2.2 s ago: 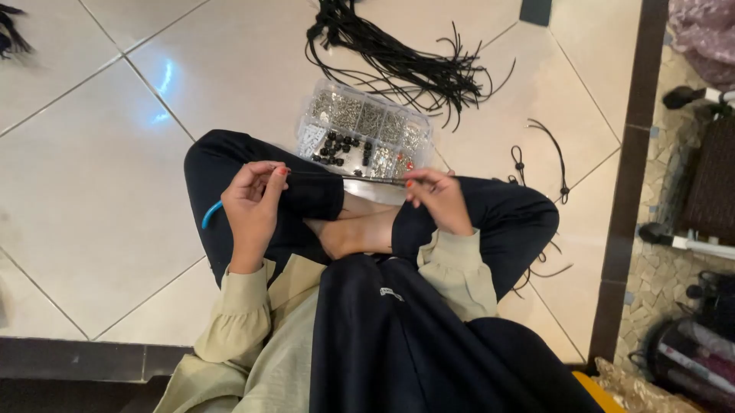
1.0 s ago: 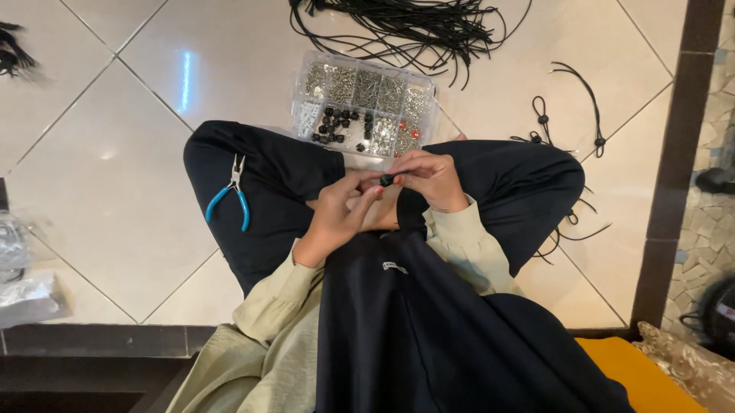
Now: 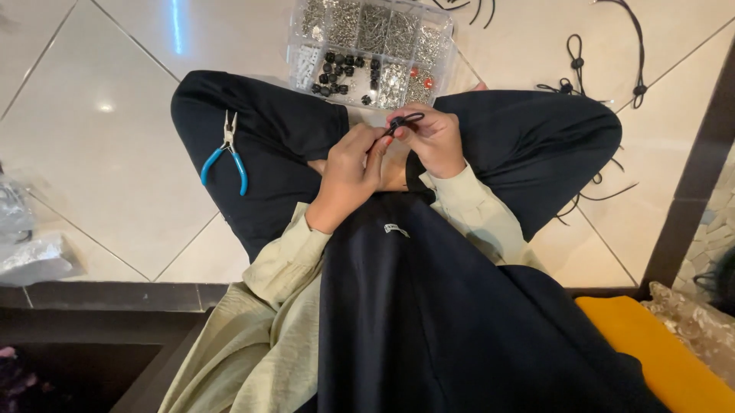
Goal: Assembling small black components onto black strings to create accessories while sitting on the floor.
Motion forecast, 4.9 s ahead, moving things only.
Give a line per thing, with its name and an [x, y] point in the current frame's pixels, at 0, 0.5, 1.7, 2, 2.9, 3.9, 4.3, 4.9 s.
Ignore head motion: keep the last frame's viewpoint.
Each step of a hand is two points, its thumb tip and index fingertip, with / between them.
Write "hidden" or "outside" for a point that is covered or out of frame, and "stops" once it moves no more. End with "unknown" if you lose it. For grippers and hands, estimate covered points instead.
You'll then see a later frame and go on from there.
black cord loop with a round stopper: [388, 131] [393, 130] [314, 122] [287, 118] [302, 119] [338, 131] [321, 128] [7, 212]
left hand: [392, 137]/[391, 136] [387, 139]/[391, 142] [313, 111]/[318, 102] [277, 104]/[281, 96] [301, 117]/[299, 121] [343, 124]/[326, 101] [304, 114]/[287, 92] outside/[0, 204]
right hand: [388, 129]/[390, 118] [396, 120]/[393, 119] [362, 159]/[359, 158] [372, 144]/[367, 135] [396, 110]/[403, 88] [335, 165]/[343, 155] [358, 140]/[351, 130] [375, 126]/[365, 121]

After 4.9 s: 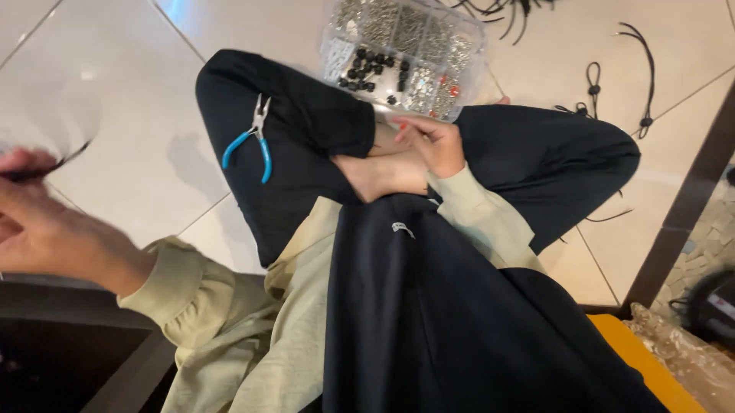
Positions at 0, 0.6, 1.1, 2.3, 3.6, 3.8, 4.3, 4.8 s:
black cord loop with a round stopper: [34, 173] [206, 148] stops
blue-handled pliers: [254, 133] [254, 133] [254, 133] [249, 19] [260, 17] [261, 17] [258, 17] [256, 5]
left hand: outside/[19, 163] [196, 127]/[159, 111] [294, 151]/[227, 127] [259, 1]/[259, 11] [268, 13]/[277, 23] [266, 11]/[276, 21] [263, 5]/[273, 20] [270, 11]/[277, 20]
right hand: [404, 126]/[393, 120] [412, 109]/[406, 107] [410, 113]/[403, 108] [390, 125]/[384, 120] [346, 92]/[334, 68] [345, 94]/[344, 82] [344, 94]/[347, 84] [346, 92]/[350, 82]

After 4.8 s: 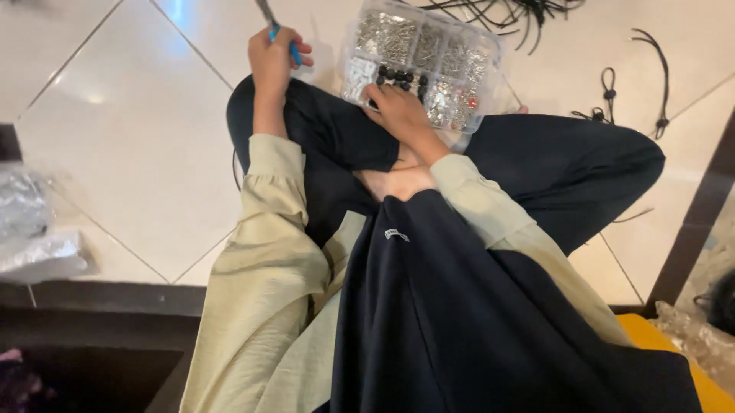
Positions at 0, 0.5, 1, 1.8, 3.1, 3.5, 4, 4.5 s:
small black cord stopper: [372, 103] [406, 111] [416, 105] hidden hidden hidden hidden hidden
right hand: [364, 109]/[369, 99] [398, 115]/[392, 106] [405, 109]/[408, 99] [439, 89]/[448, 59] [421, 126]/[424, 125] [419, 127]/[432, 141] [437, 126]/[424, 136] [449, 127]/[439, 136]

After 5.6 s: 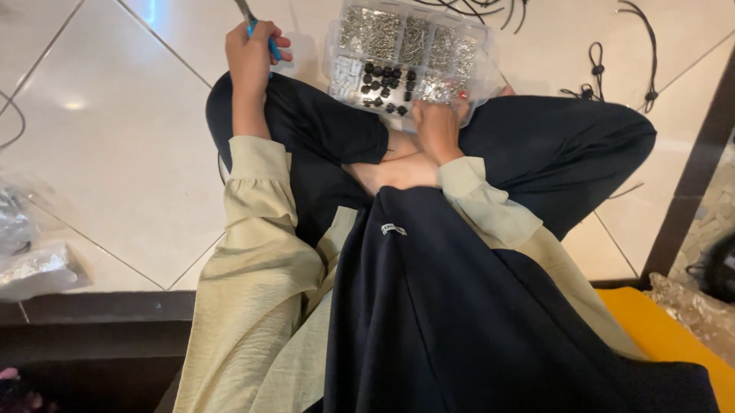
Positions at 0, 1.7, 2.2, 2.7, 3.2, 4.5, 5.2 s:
blue-handled pliers: [257, 26] [257, 33] [256, 32] [255, 29] [254, 29] [259, 37] [262, 44]
right hand: [422, 109]/[419, 125] [407, 110]/[433, 125] [415, 97]/[433, 125] [418, 95]/[430, 125] [404, 101]/[430, 127] [443, 100]/[433, 101] [416, 121]/[418, 113]

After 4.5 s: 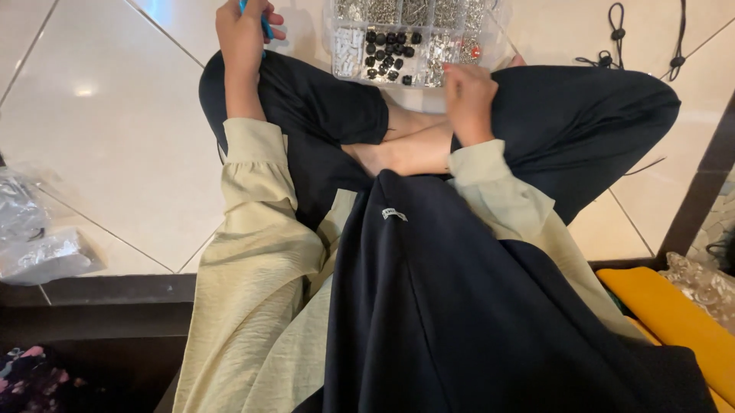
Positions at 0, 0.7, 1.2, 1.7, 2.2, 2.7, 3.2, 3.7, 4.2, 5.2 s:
left hand: outside/[270, 15] outside/[273, 17] outside/[274, 18] [265, 9]/[274, 18] [267, 11]/[277, 23] stops
right hand: [450, 74]/[439, 75] [421, 97]/[423, 88] [420, 89]/[423, 100] [414, 94]/[431, 101] [414, 90]/[430, 105] [415, 92]/[427, 58] [414, 81]/[427, 58] [424, 77]/[434, 70] [431, 73]/[434, 71] [439, 71]/[432, 68]

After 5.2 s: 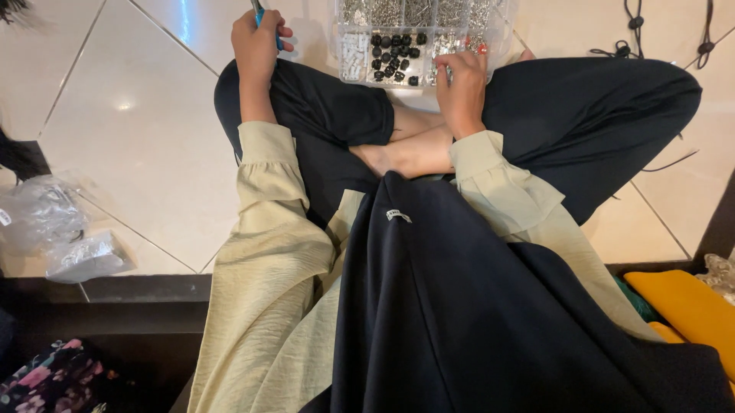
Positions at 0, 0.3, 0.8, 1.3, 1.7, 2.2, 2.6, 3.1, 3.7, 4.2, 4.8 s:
blue-handled pliers: [265, 18] [265, 18] [262, 17] [262, 17] [263, 17] [228, 50] [272, 150] [273, 137] stops
small cluster of silver clasps: [448, 72] [467, 59] hidden hidden hidden [433, 55] [433, 55] [439, 60] stops
left hand: [273, 17]/[283, 27] [274, 17]/[283, 26] [272, 17]/[282, 26] [272, 16]/[282, 26] [273, 17]/[283, 25] [243, 44]/[249, 45] [284, 149]/[259, 144] [326, 131]/[293, 108] [442, 64]/[442, 51] [435, 58]/[437, 57] [428, 58]/[431, 57]
right hand: [444, 65]/[436, 62] [479, 43]/[468, 36] [450, 62]/[445, 70] [452, 66]/[445, 75] [449, 69]/[443, 74] [439, 49]/[429, 43] [437, 47]/[431, 40] [442, 47]/[437, 44] [449, 56]/[446, 39] stops

